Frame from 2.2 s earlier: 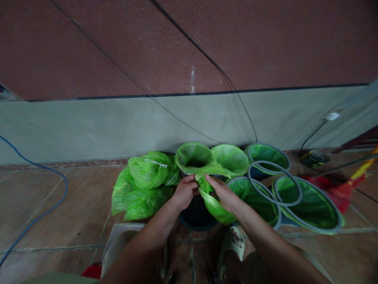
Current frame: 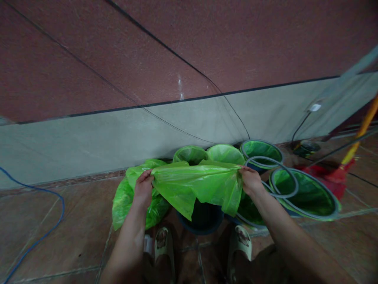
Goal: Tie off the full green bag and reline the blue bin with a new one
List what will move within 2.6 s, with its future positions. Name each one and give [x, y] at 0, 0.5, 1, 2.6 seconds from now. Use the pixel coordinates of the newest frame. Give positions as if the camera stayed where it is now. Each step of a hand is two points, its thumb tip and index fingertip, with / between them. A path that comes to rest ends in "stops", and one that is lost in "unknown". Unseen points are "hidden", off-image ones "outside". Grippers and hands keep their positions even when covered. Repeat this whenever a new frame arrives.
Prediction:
green plastic bin liner: [198, 185] [207, 182] [201, 184] [215, 179]
left hand: [156, 176]/[155, 172] [165, 177]/[164, 174] [154, 173]/[155, 169] [170, 185]/[169, 188]
right hand: [236, 171]/[236, 168] [247, 161]/[249, 156] [245, 169]/[244, 166] [257, 149]/[251, 158]

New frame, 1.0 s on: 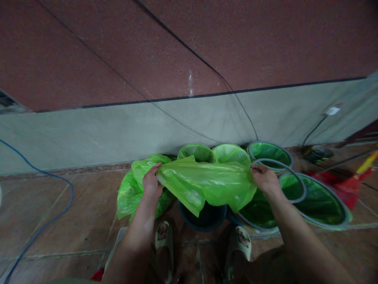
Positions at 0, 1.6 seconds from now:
green plastic bin liner: [206, 181] [220, 177]
left hand: [159, 167]/[161, 163] [174, 180]/[173, 183]
right hand: [251, 170]/[251, 167] [266, 150]/[259, 159]

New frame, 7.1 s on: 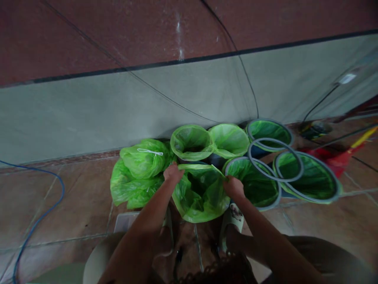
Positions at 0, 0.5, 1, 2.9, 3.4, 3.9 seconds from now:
green plastic bin liner: [200, 192] [199, 191] [195, 194] hidden hidden [190, 193]
left hand: [183, 170]/[176, 166] [183, 169]/[185, 166] [182, 172]/[179, 166] unknown
right hand: [225, 179]/[226, 178] [210, 168]/[210, 167] [202, 166]/[204, 172] unknown

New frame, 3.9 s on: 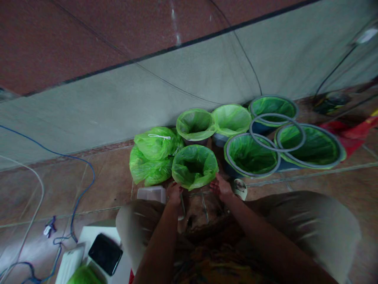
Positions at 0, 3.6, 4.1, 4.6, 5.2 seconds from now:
right hand: [216, 174]/[212, 179] [212, 158]/[213, 154] [211, 147]/[210, 146] [206, 153]/[204, 149] [202, 144]/[201, 145]

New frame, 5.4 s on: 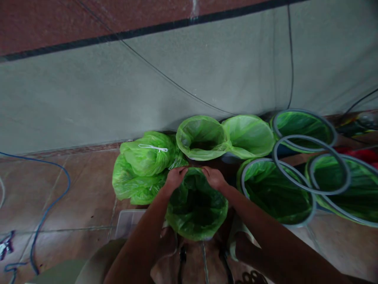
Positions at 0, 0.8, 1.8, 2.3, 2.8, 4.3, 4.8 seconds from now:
grey plastic bin ring: [311, 165] [311, 165] [311, 165] [311, 165] [311, 165] hidden [242, 165]
left hand: [187, 170]/[188, 171] [192, 176]/[182, 166] [193, 165]/[194, 163] [189, 171]/[190, 162] [180, 161]/[181, 162] [157, 192]/[162, 194] [169, 201]/[168, 197]
right hand: [203, 169]/[201, 171] [216, 190]/[225, 185] [217, 162]/[212, 163] [211, 175]/[209, 170] [220, 179]/[221, 174] unknown

